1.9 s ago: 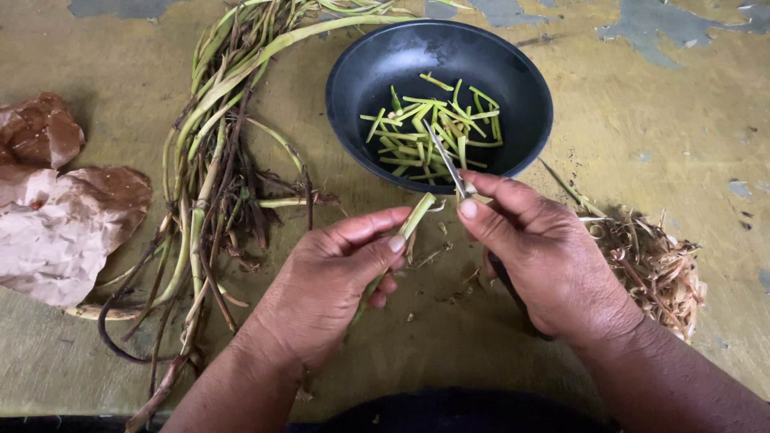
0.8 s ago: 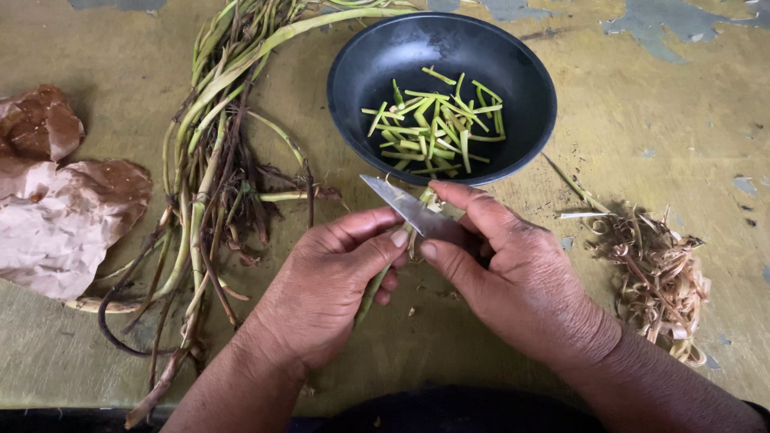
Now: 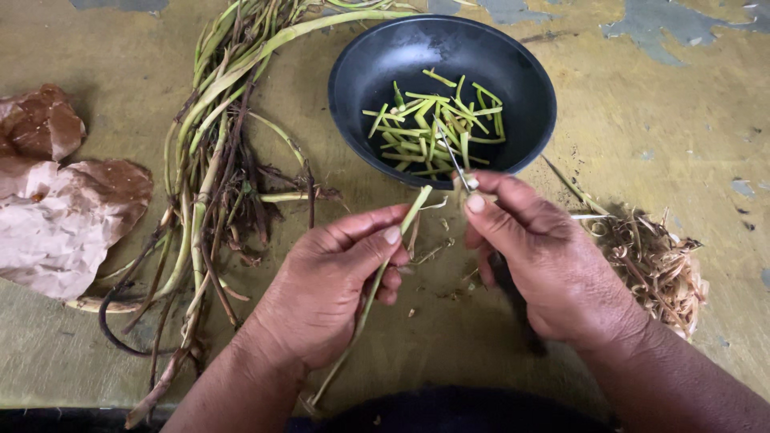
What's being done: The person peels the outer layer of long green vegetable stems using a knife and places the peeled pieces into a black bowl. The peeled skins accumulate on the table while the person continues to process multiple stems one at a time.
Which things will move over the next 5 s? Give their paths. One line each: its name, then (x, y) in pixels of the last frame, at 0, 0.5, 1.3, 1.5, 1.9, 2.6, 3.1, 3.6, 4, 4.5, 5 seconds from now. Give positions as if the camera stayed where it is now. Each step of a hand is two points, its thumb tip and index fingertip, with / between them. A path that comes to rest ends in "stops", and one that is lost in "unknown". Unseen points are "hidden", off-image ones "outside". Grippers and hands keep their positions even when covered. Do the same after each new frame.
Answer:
kitchen knife with dark handle: (474, 207) (480, 231) (489, 227) (488, 227) (492, 223) (510, 225) (428, 235) (443, 226) (455, 202) (432, 241) (447, 231)
long green vegetable stem: (373, 289) (393, 295) (420, 265) (419, 266) (410, 291) (361, 289) (373, 294) (380, 297) (383, 299) (383, 288) (382, 293)
left hand: (394, 234)/(418, 217) (423, 237)/(440, 212) (443, 255)/(447, 216) (443, 256)/(444, 218) (430, 244)/(442, 223) (394, 228)/(412, 219) (406, 233)/(427, 218) (412, 247)/(436, 239) (414, 252)/(431, 217) (408, 248)/(426, 222) (406, 255)/(438, 231)
right hand: (477, 207)/(459, 189) (443, 236)/(429, 225) (461, 241)/(455, 250) (463, 242)/(457, 248) (463, 237)/(454, 241) (500, 190)/(473, 225) (430, 255)/(450, 175) (434, 244)/(442, 183) (455, 224)/(445, 193) (426, 264)/(436, 177) (437, 249)/(442, 189)

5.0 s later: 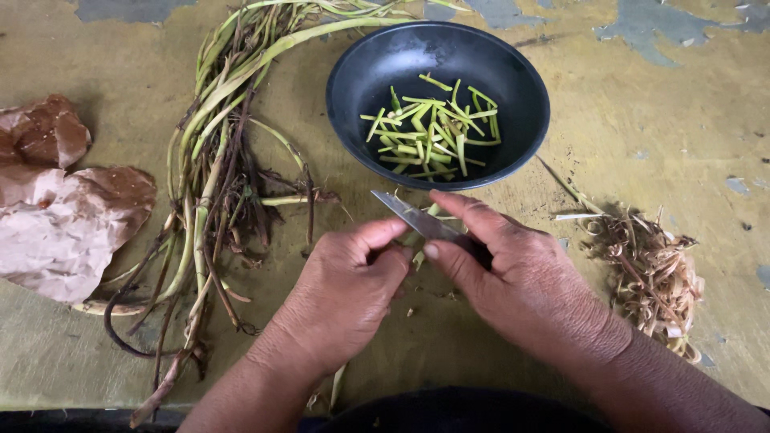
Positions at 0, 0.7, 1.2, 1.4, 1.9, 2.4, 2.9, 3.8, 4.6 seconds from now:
kitchen knife with dark handle: (443, 235) (428, 241) (437, 237) (444, 228) (457, 204) (428, 248) (441, 232) (439, 237) (427, 251)
left hand: (403, 258)/(434, 234) (395, 238)/(416, 222) (394, 249)/(416, 236) (398, 250)/(421, 235) (406, 246)/(426, 227) (398, 239)/(421, 228) (404, 246)/(424, 230) (398, 239)/(424, 222) (391, 233)/(416, 213)
right hand: (433, 252)/(438, 194) (425, 265)/(434, 188) (428, 260)/(436, 190) (439, 249)/(436, 192) (459, 222)/(447, 188) (428, 272)/(434, 181) (441, 260)/(435, 197) (436, 261)/(432, 196) (425, 275)/(429, 192)

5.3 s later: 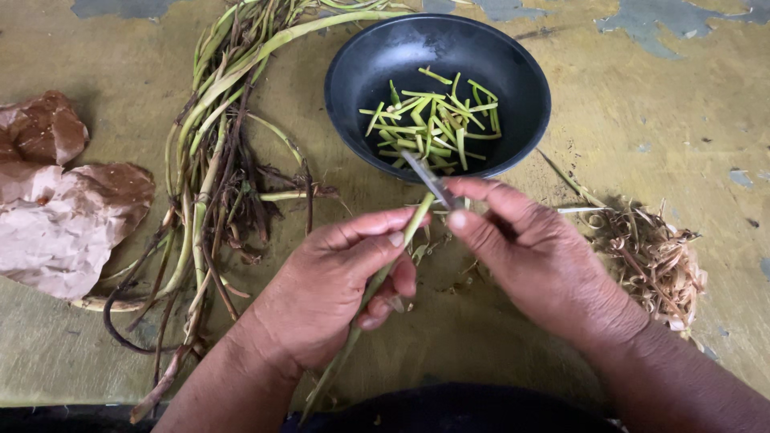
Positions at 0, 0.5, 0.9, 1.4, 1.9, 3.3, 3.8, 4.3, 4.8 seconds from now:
kitchen knife with dark handle: (452, 204) (448, 224) (458, 235) (439, 251) (464, 242) (536, 217) (533, 222) (490, 239) (491, 251)
long green vegetable stem: (365, 303) (349, 283) (359, 275) (359, 286) (372, 297) (363, 295) (339, 280) (377, 249) (376, 250)
short green stem piece: hidden hidden hidden hidden hidden (484, 204) (481, 210) (436, 233) (427, 230)
left hand: (395, 236)/(422, 227) (372, 227)/(387, 225) (386, 235)/(405, 222) (412, 258)/(412, 272) (413, 251)/(425, 257) (397, 235)/(406, 247) (370, 216)/(380, 231) (428, 252)/(413, 220) (417, 245)/(410, 229)
right hand: (451, 222)/(437, 189) (446, 235)/(451, 182) (427, 259)/(429, 214) (440, 258)/(428, 233) (442, 245)/(442, 231) (520, 191)/(510, 186) (517, 199)/(508, 195) (457, 234)/(449, 224) (500, 182)/(437, 224)

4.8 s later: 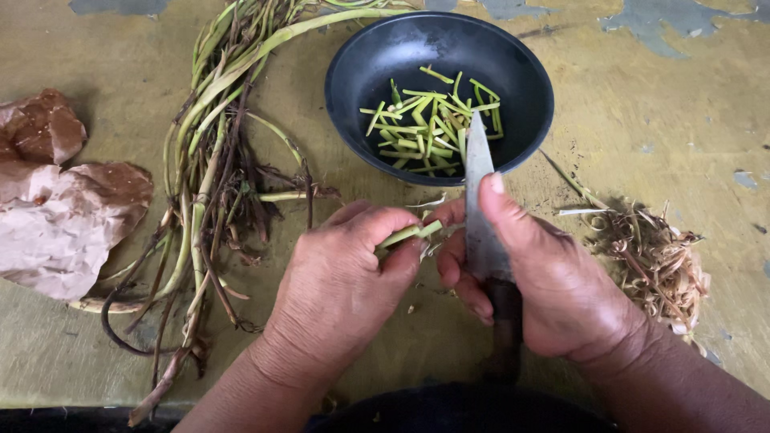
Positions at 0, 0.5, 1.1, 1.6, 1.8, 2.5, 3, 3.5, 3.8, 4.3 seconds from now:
kitchen knife with dark handle: (492, 253) (474, 260) (464, 265) (467, 267) (469, 266) (480, 261) (484, 253) (480, 253) (484, 252) (489, 247)
long green vegetable stem: (375, 250) (368, 251) (369, 253) (369, 253) (370, 252) (363, 244) (383, 247) (368, 244) (360, 234) (353, 228)
short green stem piece: (427, 231) (426, 234) (424, 243) (426, 245) (426, 244) (428, 231) (429, 219) (420, 220) (415, 214) (411, 207)
left hand: (417, 246)/(410, 229) (411, 249)/(407, 246) (409, 255)/(410, 252) (409, 255)/(410, 252) (410, 252)/(413, 250) (414, 242)/(407, 226) (434, 232)/(436, 228) (416, 219)/(421, 232) (406, 206)/(407, 230) (394, 196)/(398, 224)
right hand: (502, 182)/(438, 225) (472, 196)/(426, 229) (458, 207)/(438, 269) (468, 213)/(446, 278) (469, 211)/(447, 277) (480, 191)/(445, 247) (486, 175)/(447, 233) (482, 183)/(441, 233) (490, 178)/(442, 224) (499, 171)/(443, 220)

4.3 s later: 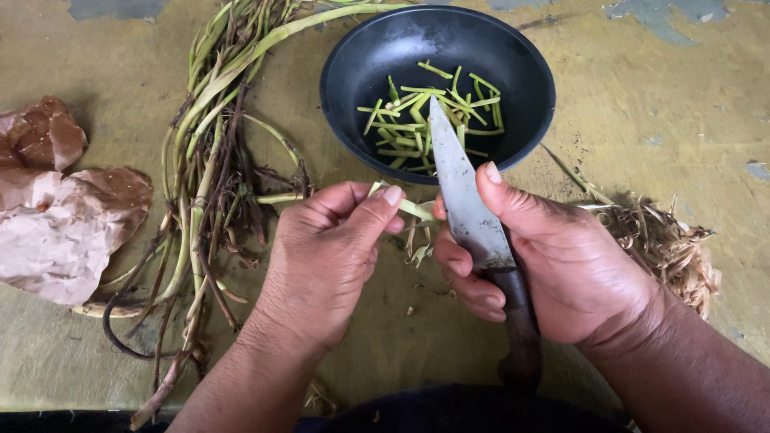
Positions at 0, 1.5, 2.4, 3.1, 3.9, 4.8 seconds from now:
kitchen knife with dark handle: (488, 245) (548, 222) (517, 221) (504, 216) (503, 186) (497, 231)
long green vegetable stem: (351, 229) (304, 221) (336, 234) (333, 232) (378, 231) (393, 255)
short green stem piece: (409, 206) (366, 199) (407, 222) (426, 194) (448, 158) (448, 158)
left hand: (392, 195)/(397, 223) (335, 186)/(344, 199) (378, 200)/(378, 230) (363, 201)/(379, 205) (397, 225)/(404, 186) (423, 247)/(423, 216)
right hand: (497, 167)/(441, 219) (580, 141)/(502, 193) (464, 254)/(484, 245) (459, 208)/(458, 230) (445, 172)/(446, 190) (456, 209)/(461, 222)

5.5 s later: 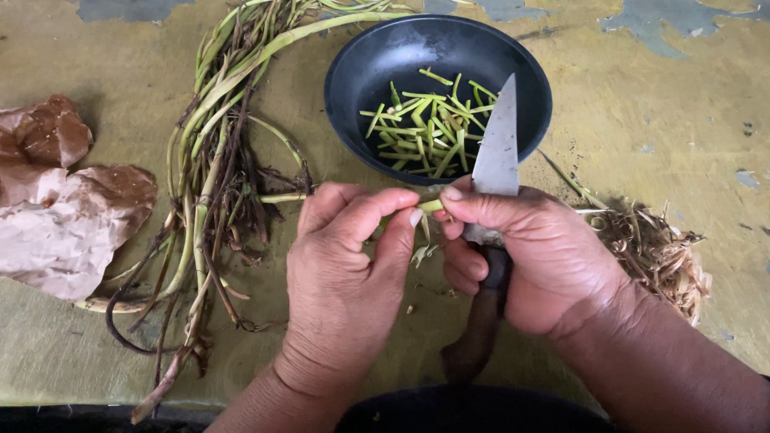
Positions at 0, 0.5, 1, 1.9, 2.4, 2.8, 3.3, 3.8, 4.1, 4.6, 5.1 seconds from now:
kitchen knife with dark handle: (490, 229) (482, 223) (511, 216) (469, 233) (461, 239) (461, 253) (454, 253) (478, 241) (472, 243) (447, 234) (489, 218)
long green vegetable stem: (391, 220) (394, 224) (359, 193) (413, 227) (388, 227) (398, 232) (403, 239) (386, 235) (382, 235) (385, 247) (396, 250)
left hand: (408, 218)/(406, 195) (430, 218)/(426, 202) (331, 168)/(352, 179) (403, 203)/(419, 210) (394, 216)/(414, 227) (403, 229)/(402, 266) (399, 240)/(404, 245) (391, 226)/(386, 256) (390, 226)/(378, 268) (408, 243)/(409, 269) (406, 234)/(419, 266)
right hand: (463, 197)/(460, 207) (448, 205)/(442, 213) (475, 188)/(479, 205) (424, 240)/(420, 255) (443, 255)/(422, 262) (445, 271)/(437, 278) (424, 271)/(417, 281) (450, 265)/(488, 261) (451, 249)/(437, 235) (437, 238)/(434, 220) (442, 235)/(432, 227)

